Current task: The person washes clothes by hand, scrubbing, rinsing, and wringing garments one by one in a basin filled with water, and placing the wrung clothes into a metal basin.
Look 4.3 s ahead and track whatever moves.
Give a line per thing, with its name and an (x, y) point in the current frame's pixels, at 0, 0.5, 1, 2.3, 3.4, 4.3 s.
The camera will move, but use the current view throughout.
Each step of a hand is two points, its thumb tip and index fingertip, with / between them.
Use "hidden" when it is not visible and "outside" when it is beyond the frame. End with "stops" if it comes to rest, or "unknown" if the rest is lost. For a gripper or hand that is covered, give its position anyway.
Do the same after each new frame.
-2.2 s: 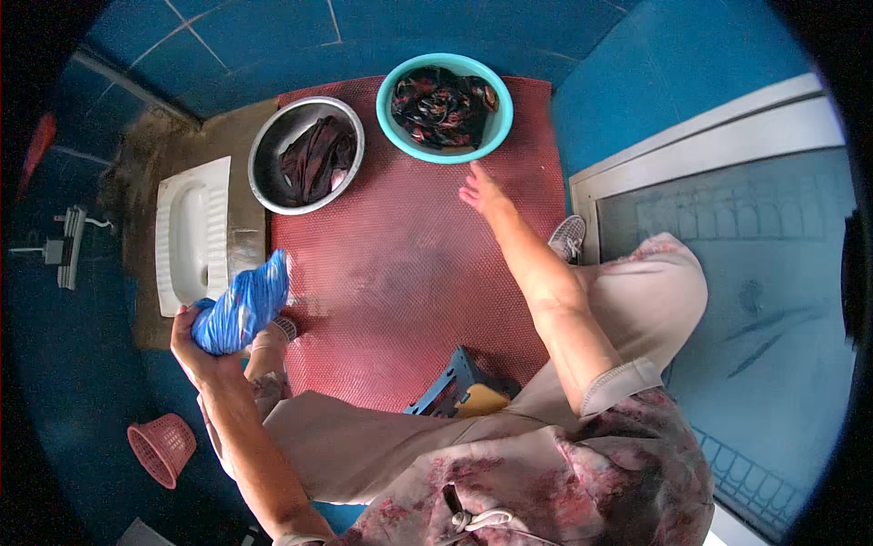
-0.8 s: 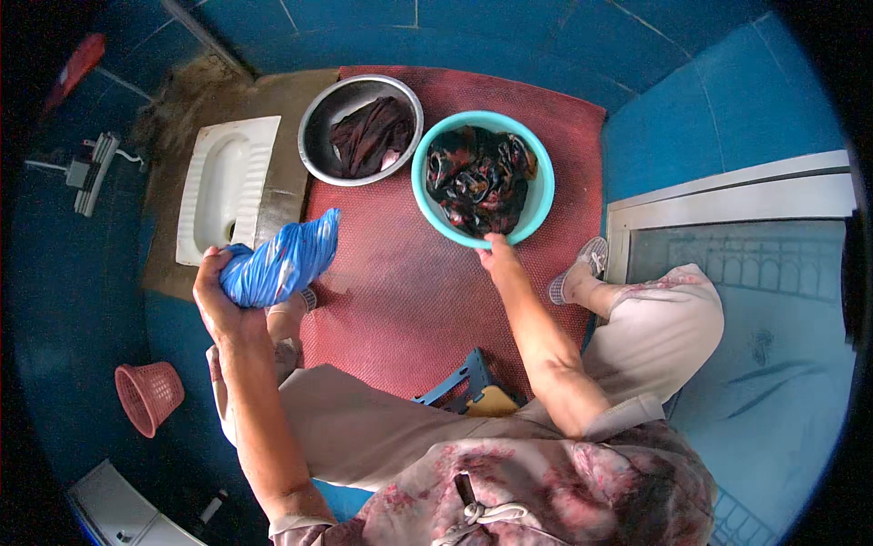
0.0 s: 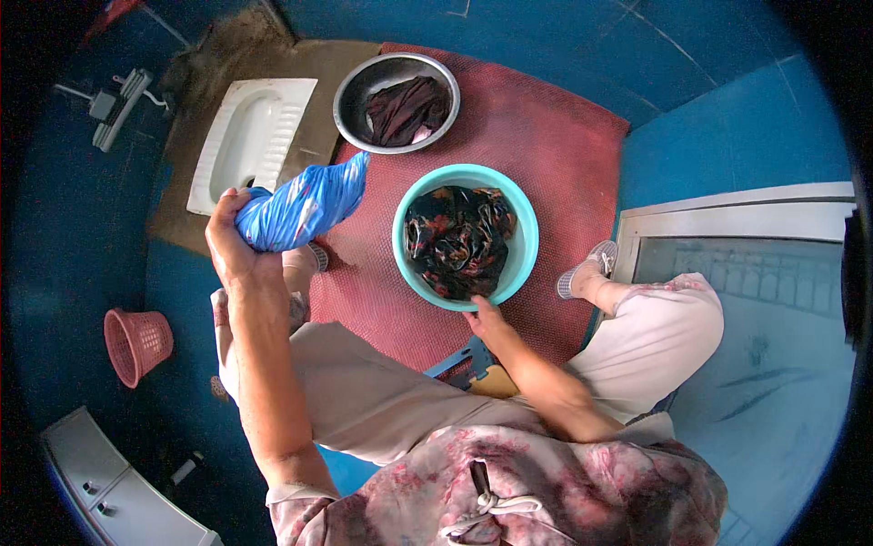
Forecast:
blue patterned garment: (303, 206) (308, 237) (318, 243) (312, 204) (312, 212) (292, 222)
maroon and pink bundle of clothes: (406, 111) (406, 111) (405, 111) (524, 216) (485, 231) (483, 242)
left hand: (240, 195)/(237, 188) (239, 223)/(235, 213) (252, 232)/(245, 226) (239, 193)/(244, 191) (241, 196)/(241, 190) (223, 218)/(219, 211)
right hand: (473, 296)/(473, 295) (431, 180)/(438, 163) (414, 137)/(402, 99) (561, 222)/(563, 211) (489, 268)/(491, 236) (487, 269)/(488, 250)

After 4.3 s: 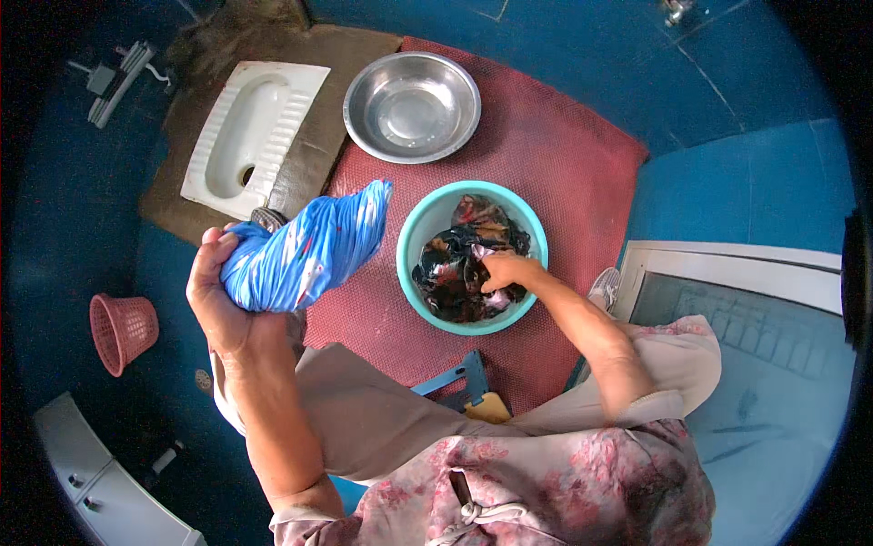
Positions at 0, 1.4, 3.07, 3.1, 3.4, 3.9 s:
metal basin: (412, 106) (427, 103) (396, 60) (398, 59) (420, 60) (481, 77)
blue patterned garment: (306, 251) (331, 274) (351, 231) (351, 231) (359, 227) (374, 205)
black floral garment: (454, 270) (438, 247) stops
left hand: (225, 241)/(220, 231) (231, 241)/(224, 231) (262, 215)/(259, 204) (263, 214)/(260, 203) (273, 206)/(270, 196) (298, 182)/(295, 177)
right hand: (486, 290)/(488, 269) (476, 113)/(486, 110) (472, 59)/(442, 35) (474, 60)/(445, 36) (490, 59)/(464, 39) (543, 64)/(536, 42)

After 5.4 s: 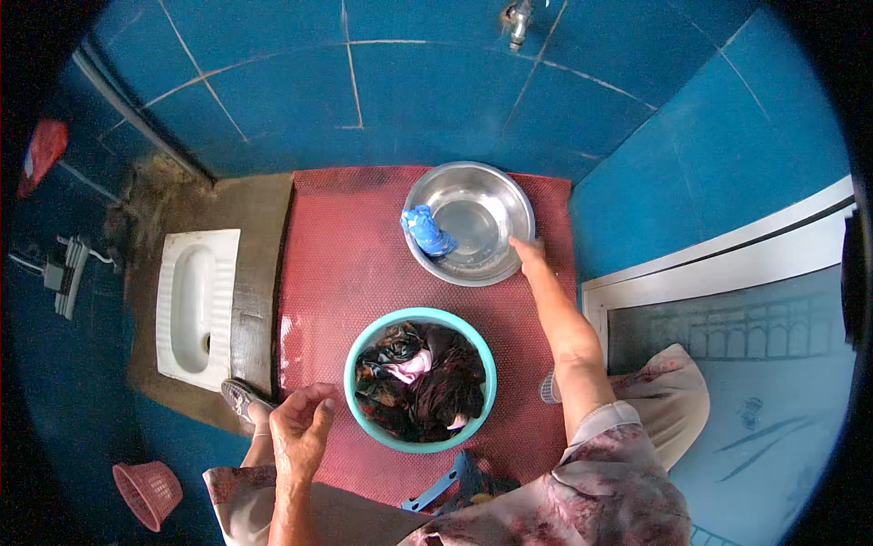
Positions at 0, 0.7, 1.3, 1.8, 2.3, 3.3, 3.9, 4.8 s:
black floral garment: (385, 377) (385, 377) (385, 377) (385, 377) (385, 377) (403, 358) (425, 387) (406, 445)
metal tap handle: (518, 14) (544, 6) (547, 9) hidden hidden hidden hidden hidden
left hand: (330, 404)/(331, 395) (347, 402)/(352, 391) (347, 402)/(351, 390) (346, 403)/(348, 392) (347, 398)/(349, 386) (429, 397)/(414, 369) (408, 372)/(401, 364) (387, 472)/(380, 418)
right hand: (509, 238)/(526, 235) outside (572, 0)/(569, 7) (571, 3)/(568, 6) (467, 267)/(462, 266) (442, 400)/(439, 364) (436, 385)/(433, 358) (488, 403)/(455, 350)

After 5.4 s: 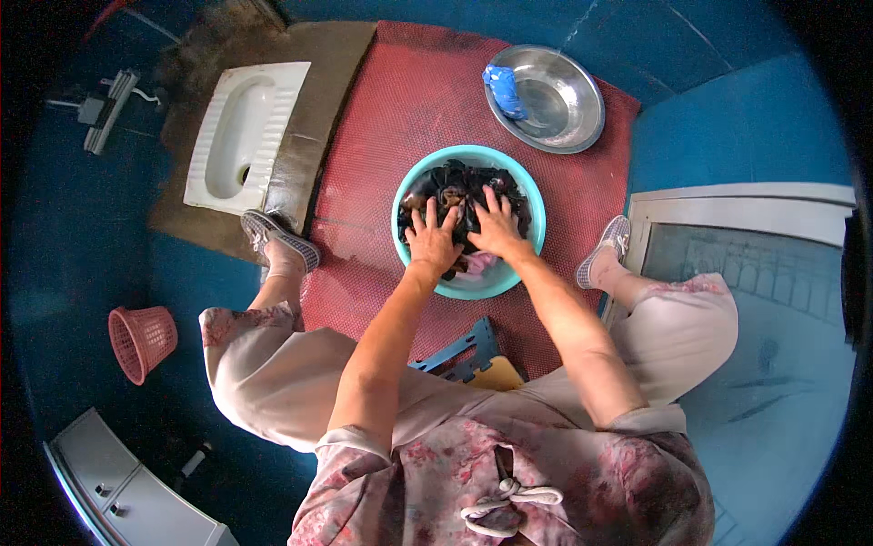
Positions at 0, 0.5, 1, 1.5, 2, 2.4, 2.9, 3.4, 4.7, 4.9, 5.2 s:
black floral garment: (461, 202) (456, 214) (456, 203) (444, 227) (453, 226) (477, 226) (461, 224) (488, 220) (472, 220) (474, 235) (469, 238)
left hand: (456, 248)/(452, 210) (450, 239)/(448, 225) (440, 212)/(424, 204) (431, 223)/(445, 220) (455, 203)/(447, 186) (457, 208)/(458, 183) (498, 287)/(512, 266) (430, 234)/(429, 234) (466, 232)/(454, 222) (490, 230)/(475, 215) (458, 217)/(460, 206)
right hand: (472, 238)/(473, 200) (473, 238)/(479, 230) (483, 194)/(476, 197) (420, 256)/(423, 240) (476, 235)/(477, 228) (506, 244)/(489, 207) (486, 221)/(487, 221) (525, 183)/(525, 170) (513, 193)/(506, 203) (508, 191)/(507, 207) (498, 197)/(499, 203)

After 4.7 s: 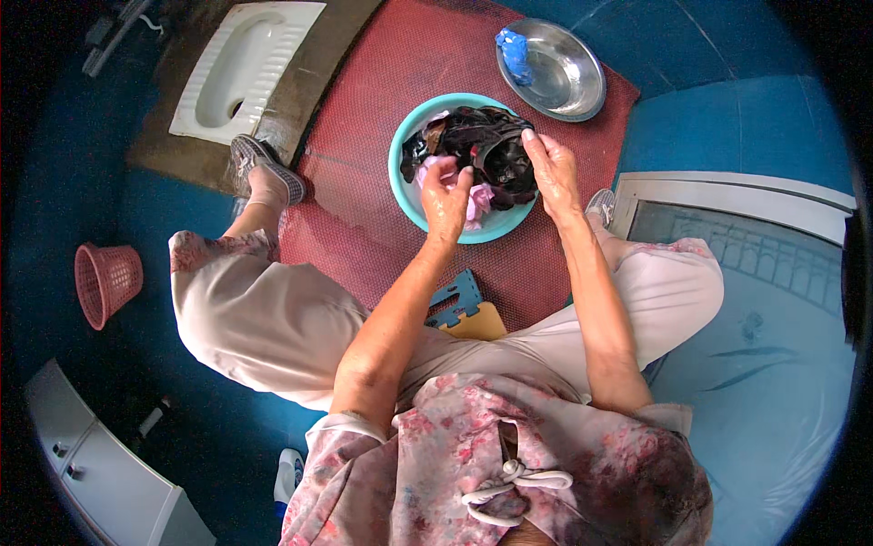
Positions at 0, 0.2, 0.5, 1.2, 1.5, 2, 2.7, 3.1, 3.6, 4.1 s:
black floral garment: (484, 150) (491, 158) (484, 161) (495, 151) (527, 156) (490, 145) (454, 177) (459, 181) (447, 154) (534, 75)
left hand: (467, 172)/(455, 162) (497, 168)/(481, 154) (465, 152)/(467, 144) (479, 174)/(463, 143) (481, 165)/(479, 163) (418, 118)/(414, 118) (442, 176)/(430, 155) (438, 181)/(426, 169) (402, 125)/(404, 130) outside/(521, 11)
right hand: (524, 135)/(513, 146) (523, 128)/(517, 146) (512, 133)/(509, 142) (532, 125)/(520, 109) (592, 116)/(571, 96) (582, 123)/(579, 112) (464, 189)/(467, 166) (457, 200)/(458, 180) (488, 143)/(476, 147) (579, 75)/(579, 50)

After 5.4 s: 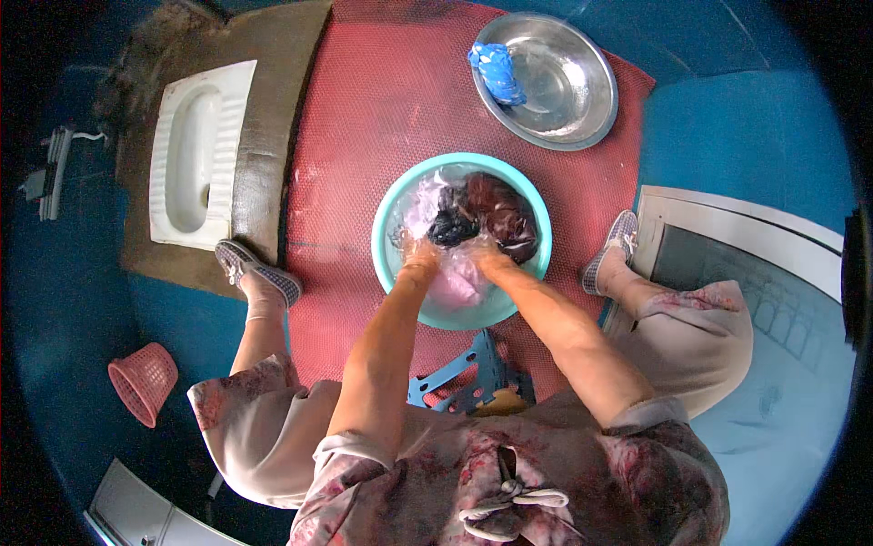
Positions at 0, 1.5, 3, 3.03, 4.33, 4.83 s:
black floral garment: (452, 228) (511, 193) (523, 283) (527, 282) (458, 242) (437, 239)
left hand: (439, 255)/(435, 246) (529, 293)/(559, 246) (510, 299)/(522, 287) (513, 299)/(525, 287) (461, 254)/(428, 227) (442, 247)/(425, 225)
right hand: (465, 249)/(465, 242) (474, 256)/(473, 216) (551, 233)/(517, 232) (560, 235)/(522, 232) (446, 231)/(450, 215) (435, 220)/(441, 199)

